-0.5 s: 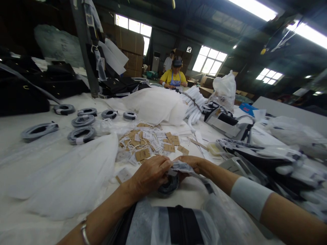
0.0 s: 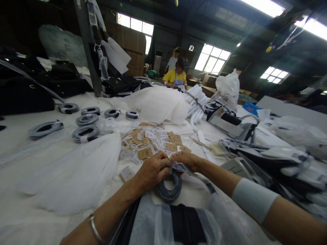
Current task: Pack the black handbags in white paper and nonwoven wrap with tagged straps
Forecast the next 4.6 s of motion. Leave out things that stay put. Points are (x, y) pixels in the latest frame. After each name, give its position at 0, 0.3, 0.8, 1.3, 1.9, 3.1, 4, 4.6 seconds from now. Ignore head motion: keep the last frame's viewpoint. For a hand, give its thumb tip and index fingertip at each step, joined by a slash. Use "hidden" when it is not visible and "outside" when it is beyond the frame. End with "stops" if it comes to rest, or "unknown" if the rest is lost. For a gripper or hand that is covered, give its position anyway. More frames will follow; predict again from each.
black handbag in white wrap: (179, 221) (179, 221) (179, 221) (179, 221) (179, 221) (179, 228) outside outside
coiled wrapped strap: (169, 184) (170, 181) (167, 181) (167, 188) (166, 188) (172, 183) (174, 206) (173, 214)
left hand: (170, 168)/(173, 168) (167, 165)/(168, 168) (162, 162)/(164, 165) (164, 166)/(165, 168) (165, 179)/(165, 172) (172, 165)/(172, 174) (178, 208)/(174, 204) (183, 223)/(180, 217)
right hand: (170, 163)/(172, 164) (169, 161)/(170, 162) (168, 163)/(169, 166) (164, 175)/(168, 175) (168, 171)/(168, 175) (175, 176)/(167, 172) (181, 212)/(183, 216) (181, 224)/(182, 211)

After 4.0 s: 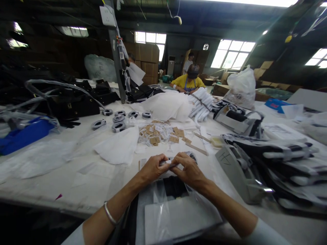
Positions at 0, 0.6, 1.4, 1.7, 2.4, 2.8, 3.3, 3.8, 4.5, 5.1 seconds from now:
black handbag in white wrap: (174, 201) (175, 206) (176, 208) (175, 203) (174, 201) (173, 202) (175, 210) stops
piece of clear tape: hidden hidden hidden hidden (267, 185) (259, 202) (168, 171) (167, 171) hidden hidden
left hand: (170, 165)/(169, 165) (173, 174)/(173, 173) (168, 173)/(170, 175) (169, 172)/(170, 174) (170, 171)/(169, 174) (170, 172)/(170, 174) (170, 173)/(169, 166) (166, 174)/(169, 165) (165, 175)/(169, 167) (166, 176)/(168, 167)
right hand: (172, 167)/(172, 168) (172, 176)/(173, 169) (192, 167)/(189, 167) (261, 178)/(260, 179) (270, 182)/(268, 185) (261, 206)/(259, 206) (167, 170)/(173, 166) (168, 172)/(172, 169) (168, 173)/(175, 174) (168, 178)/(167, 177)

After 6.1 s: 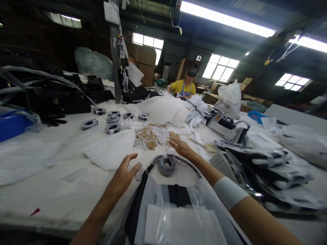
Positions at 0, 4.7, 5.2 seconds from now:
right hand: (168, 142)/(166, 140) (246, 166)/(240, 161) (192, 177)/(188, 172)

